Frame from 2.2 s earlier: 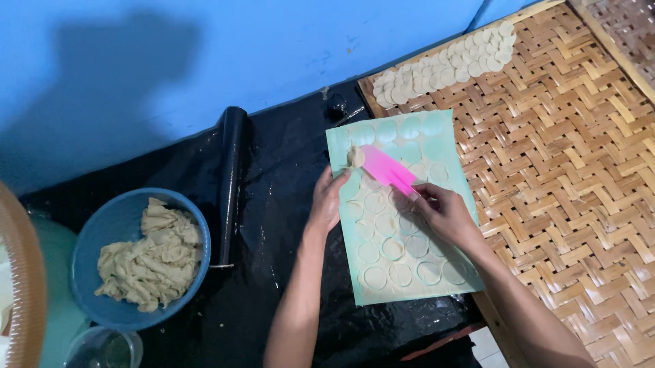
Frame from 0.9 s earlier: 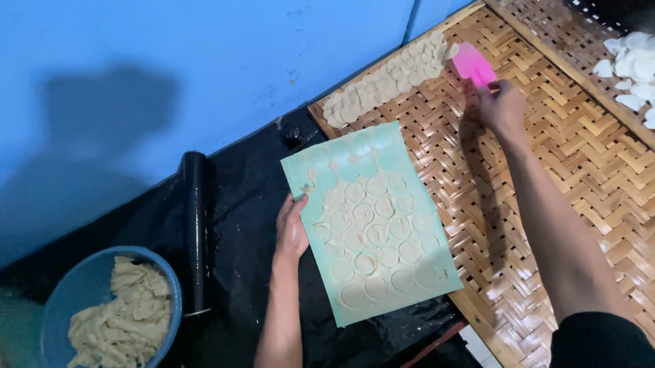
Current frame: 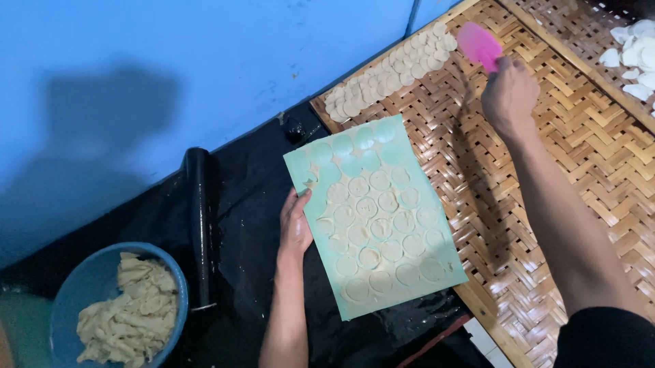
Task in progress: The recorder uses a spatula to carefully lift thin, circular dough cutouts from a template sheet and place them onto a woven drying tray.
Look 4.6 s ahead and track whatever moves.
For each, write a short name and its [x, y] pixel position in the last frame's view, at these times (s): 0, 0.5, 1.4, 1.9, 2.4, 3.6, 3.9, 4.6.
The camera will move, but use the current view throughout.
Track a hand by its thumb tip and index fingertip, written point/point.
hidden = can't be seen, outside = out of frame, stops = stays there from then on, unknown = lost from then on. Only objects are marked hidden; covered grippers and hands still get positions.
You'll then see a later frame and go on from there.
pink spatula: [483, 48] [379, 186] [373, 198] [374, 187] [476, 80] [453, 100] [405, 182] [399, 192]
round dough cutout: [338, 192] [338, 192] [335, 195] [338, 178] [452, 61] [453, 54] stops
right hand: [496, 77]/[499, 66] [409, 212]/[407, 195] [399, 220]/[397, 206] [400, 209]/[397, 205] [484, 104]/[489, 102] [468, 131]/[475, 120] [437, 206]/[435, 191] [426, 214]/[425, 201]

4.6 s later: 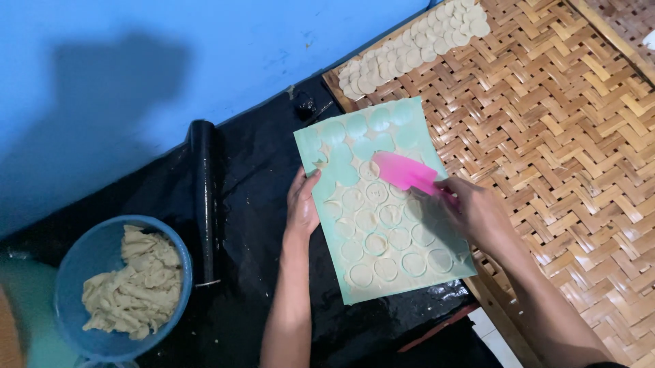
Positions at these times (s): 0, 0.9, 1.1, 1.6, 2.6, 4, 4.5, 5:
mint green template sheet: [385, 200] [387, 203] [389, 204] [390, 203] [389, 197] [382, 177] stops
pink spatula: [411, 175] [513, 31] [515, 14] [514, 3] [363, 167] [459, 145] [445, 143] [451, 138]
round dough cutout: [370, 171] [488, 10] outside outside outside stops
right hand: [439, 199]/[439, 185] [519, 58]/[528, 55] [520, 38]/[528, 35] [523, 32]/[532, 25] [400, 192]/[391, 174] [478, 176]/[486, 163] [469, 169]/[471, 155] [476, 164]/[476, 156]

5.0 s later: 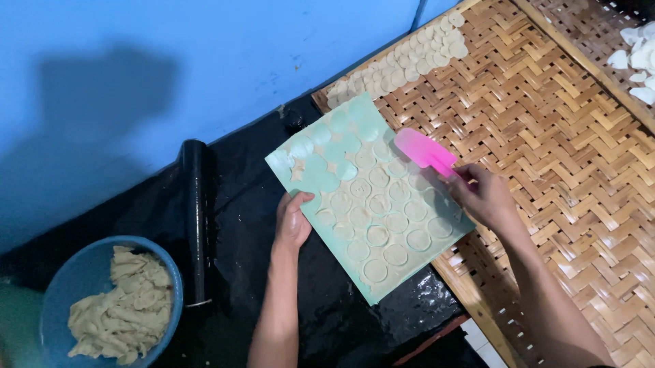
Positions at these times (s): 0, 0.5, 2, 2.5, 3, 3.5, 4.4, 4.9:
pink spatula: [430, 155] [422, 150] [481, 39] [490, 32] [423, 170] [444, 171] [432, 178] [433, 174]
round dough cutout: [382, 150] [384, 149] [459, 23] [455, 21] [455, 21] hidden hidden hidden
right hand: [453, 180]/[454, 173] [444, 172]/[450, 160] [491, 60]/[492, 62] [503, 60]/[509, 52] [450, 195]/[451, 183] [461, 196]/[470, 186] [458, 199]/[462, 187] [464, 198]/[458, 197]

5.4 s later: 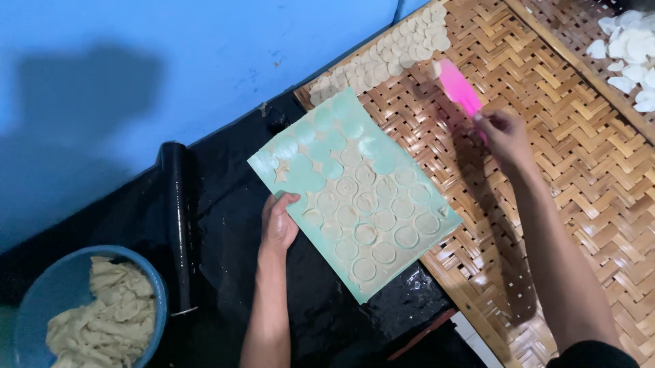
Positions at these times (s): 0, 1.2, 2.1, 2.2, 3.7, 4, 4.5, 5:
pink spatula: [461, 91] [478, 35] [396, 153] [395, 155] [401, 139] [398, 150] [391, 157] [334, 144]
round dough cutout: [435, 70] [450, 36] [442, 40] stops
round dough cutout: [351, 158] [351, 158] [351, 158] [351, 158] [351, 158] [351, 158] [347, 148] [347, 141]
right hand: [475, 119]/[473, 123] [485, 57]/[493, 52] [424, 174]/[424, 162] [427, 176]/[423, 163] [428, 161]/[425, 162] [421, 168]/[425, 160] [413, 179]/[419, 170] [367, 165]/[366, 141]

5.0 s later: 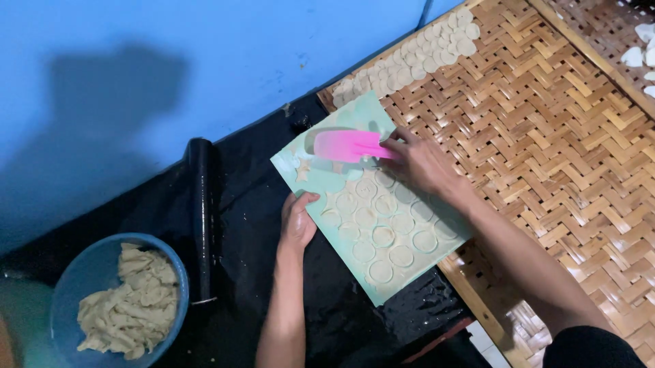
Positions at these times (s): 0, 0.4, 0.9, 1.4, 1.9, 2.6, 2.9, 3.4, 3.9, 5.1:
mint green template sheet: [375, 196] [376, 196] [379, 198] [377, 201] [376, 200] [376, 199] [374, 196] [378, 204] [378, 203] [381, 216]
pink spatula: [353, 146] [344, 141] [382, 97] [410, 88] [467, 22] [465, 24] [482, 26] [425, 150] [389, 143] [436, 126]
round dough cutout: [367, 143] [366, 137] [366, 129] [430, 77] [476, 40] [474, 42] [472, 48] stops
left hand: [315, 196]/[317, 179] [315, 194]/[317, 180] [317, 195]/[320, 178] [317, 195]/[320, 178] [314, 193]/[318, 175] [313, 194]/[316, 177] [312, 197]/[314, 181] [322, 190]/[329, 177] [322, 189]/[328, 174] [326, 195]/[336, 185]
right hand: [385, 168]/[385, 145] [381, 158]/[376, 144] [380, 127]/[377, 133] [435, 109]/[438, 93] [486, 53]/[488, 39] [484, 49]/[489, 26] [490, 60]/[496, 48] [436, 176]/[438, 168] [405, 175]/[408, 168] [434, 164]/[441, 154]

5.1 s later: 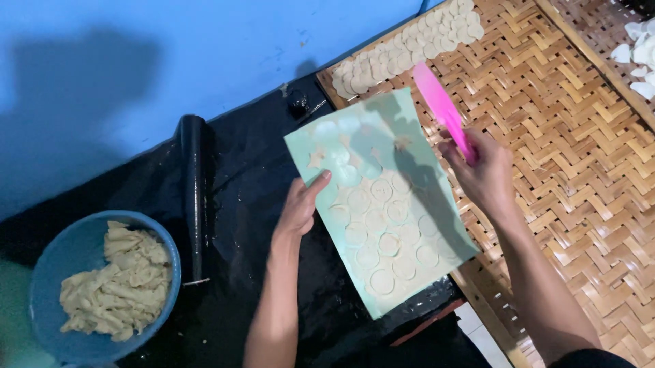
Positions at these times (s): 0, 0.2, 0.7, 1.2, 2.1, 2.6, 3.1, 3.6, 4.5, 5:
mint green template sheet: [383, 199] [373, 154] [367, 145] [360, 153] [307, 234] [298, 233] stops
pink spatula: [443, 109] [505, 159] [461, 182] [435, 223] [402, 219] [389, 220] [365, 189] [366, 199] [331, 178] [355, 188]
round dough cutout: hidden hidden hidden hidden [356, 219] [356, 219] [333, 182] [335, 191] [302, 169] [311, 177]
left hand: [328, 176]/[337, 167] [320, 180]/[325, 164] [392, 214]/[390, 205] [318, 218]/[315, 199] [252, 230]/[223, 213] [242, 230]/[214, 215] stops
right hand: [440, 148]/[447, 138] [472, 175]/[477, 167] [399, 220]/[402, 208] [446, 248]/[435, 247] [431, 247]/[433, 223] [422, 248]/[417, 224] [390, 213]/[390, 194] [398, 221]/[399, 208] [361, 203]/[358, 183] [388, 217]/[381, 197]

